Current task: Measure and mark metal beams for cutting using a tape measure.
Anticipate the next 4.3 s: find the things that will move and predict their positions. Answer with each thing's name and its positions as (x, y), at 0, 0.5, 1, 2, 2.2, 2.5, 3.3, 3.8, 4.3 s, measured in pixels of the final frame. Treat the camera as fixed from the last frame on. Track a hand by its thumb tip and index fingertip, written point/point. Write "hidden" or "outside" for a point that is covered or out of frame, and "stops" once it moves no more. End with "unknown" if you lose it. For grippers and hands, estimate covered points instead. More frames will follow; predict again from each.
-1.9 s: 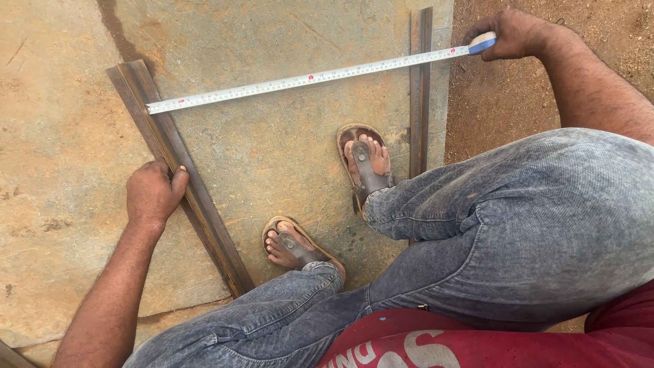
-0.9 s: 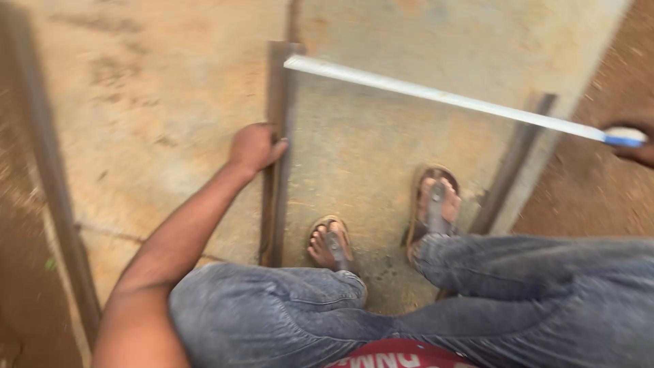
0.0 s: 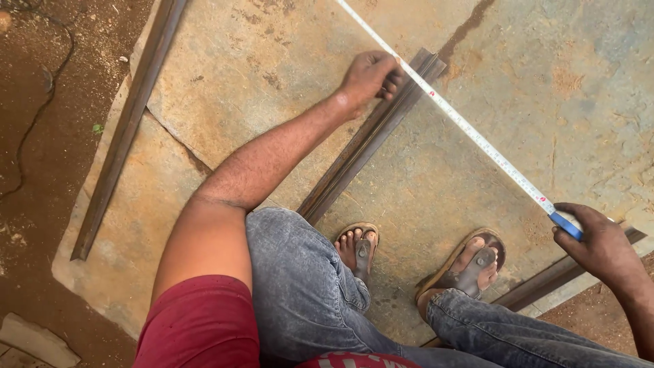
blue tape measure with white blade: (567, 225) (557, 221) (556, 224) (561, 213) (559, 211) stops
left hand: (396, 65)/(398, 74) (408, 63)/(403, 77) outside/(314, 9) (318, 5)/(317, 19) (351, 49)/(347, 61) (401, 133)/(377, 123) (389, 132)/(376, 121) stops
right hand: (555, 232)/(561, 208) (544, 228)/(553, 197) (547, 232)/(543, 203) (550, 223)/(543, 193) (551, 221)/(545, 191) (554, 220)/(548, 190) (554, 220)/(546, 191) (553, 223)/(543, 191) (551, 221)/(540, 189)

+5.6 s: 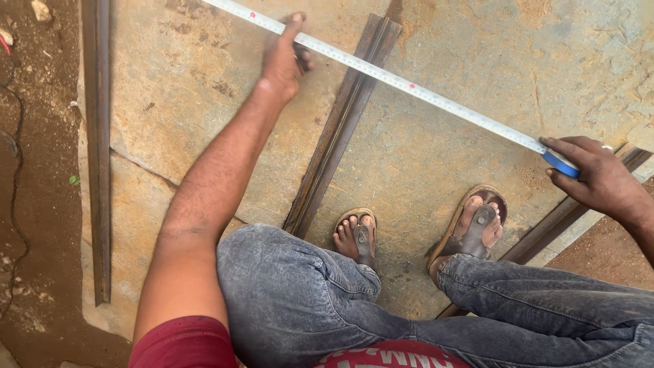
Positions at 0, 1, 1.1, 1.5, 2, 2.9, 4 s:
blue tape measure with white blade: (561, 165) outside outside (651, 158) stops
left hand: (299, 17)/(304, 22) (384, 49)/(390, 65) (376, 50)/(384, 63) (360, 55)/(369, 68) (348, 62)/(343, 57) (342, 51)/(343, 51) (341, 53)/(341, 54)
right hand: (550, 175)/(546, 141) (639, 182)/(639, 176) (634, 176)/(636, 173) (628, 151)/(628, 151) stops

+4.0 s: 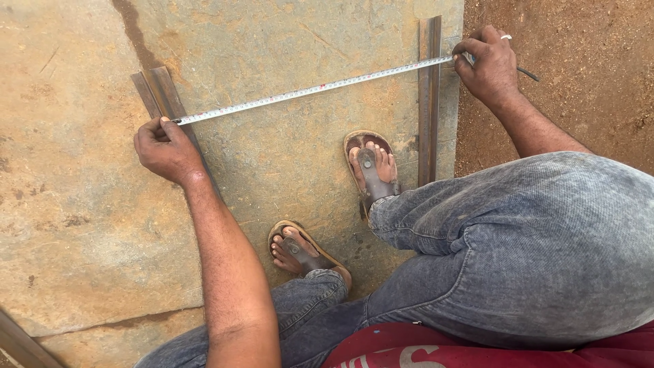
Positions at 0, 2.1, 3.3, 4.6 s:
blue tape measure with white blade: (466, 58) hidden (322, 298) (459, 125)
left hand: (162, 122)/(164, 123) outside/(241, 328) (235, 293)/(250, 294) (446, 201)/(422, 194)

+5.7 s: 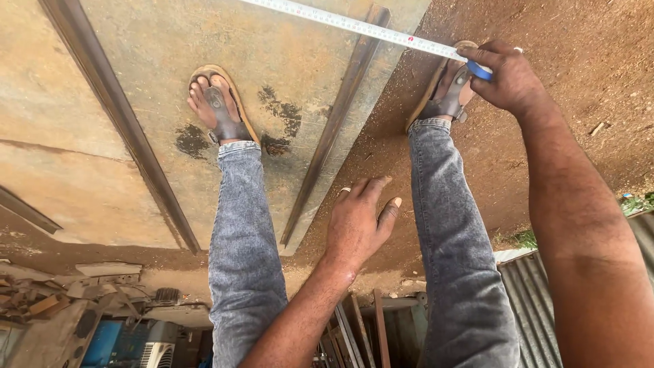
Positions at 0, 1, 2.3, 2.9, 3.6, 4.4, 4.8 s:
blue tape measure with white blade: (479, 70) (473, 69) (462, 73) (473, 108) (268, 31) (251, 21) (244, 19)
left hand: (398, 203)/(383, 179) (395, 201)/(382, 176) (396, 201)/(382, 178) (389, 200)/(374, 176) (365, 207)/(346, 183) (331, 198)/(316, 176) (329, 199)/(317, 177)
right hand: (475, 79)/(463, 51) (462, 80)/(459, 53) (456, 83)/(451, 56) (461, 112)/(462, 84) (265, 43)/(247, 7) (248, 34)/outside (240, 33)/outside

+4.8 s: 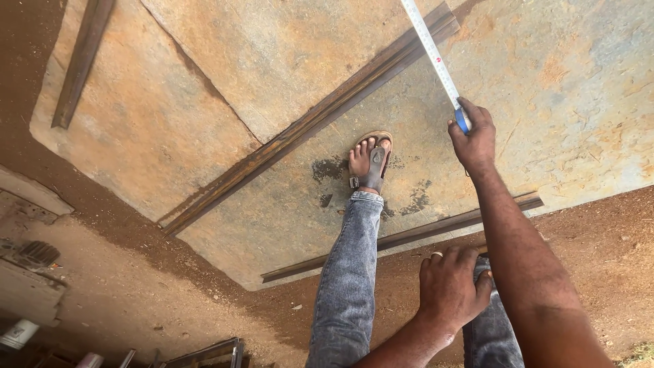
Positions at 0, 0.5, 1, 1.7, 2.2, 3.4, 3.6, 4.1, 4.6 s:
blue tape measure with white blade: (463, 121) (462, 119) (463, 117) (462, 114) (465, 116) (463, 112) (470, 119) (522, 229) (526, 250)
right hand: (451, 124)/(460, 99) (452, 123)/(462, 98) (452, 120)/(460, 96) (450, 120)/(459, 95) (455, 120)/(463, 96) (451, 116)/(460, 92) (458, 122)/(468, 97) (511, 226)/(521, 210) (513, 251)/(521, 233)

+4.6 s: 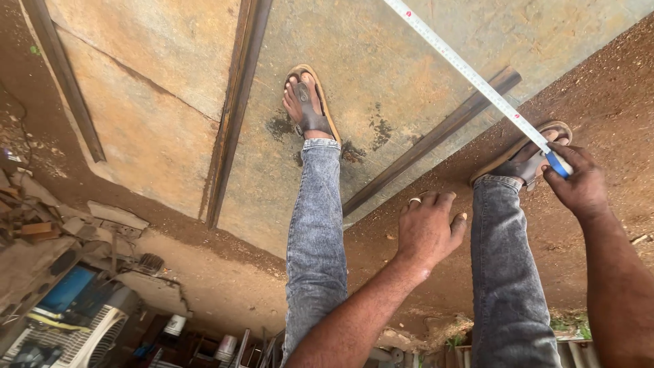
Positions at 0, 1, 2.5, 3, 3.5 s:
blue tape measure with white blade: (559, 164) (541, 161) (537, 156) (544, 148) (553, 161)
left hand: (463, 219)/(447, 195) (451, 221)/(436, 198) (443, 225)/(429, 203) (438, 224)/(424, 201) (425, 211)/(411, 188)
right hand: (542, 169)/(549, 144) (525, 168)/(530, 145) (529, 164)/(530, 139) (534, 156)/(539, 132) (544, 167)/(547, 142)

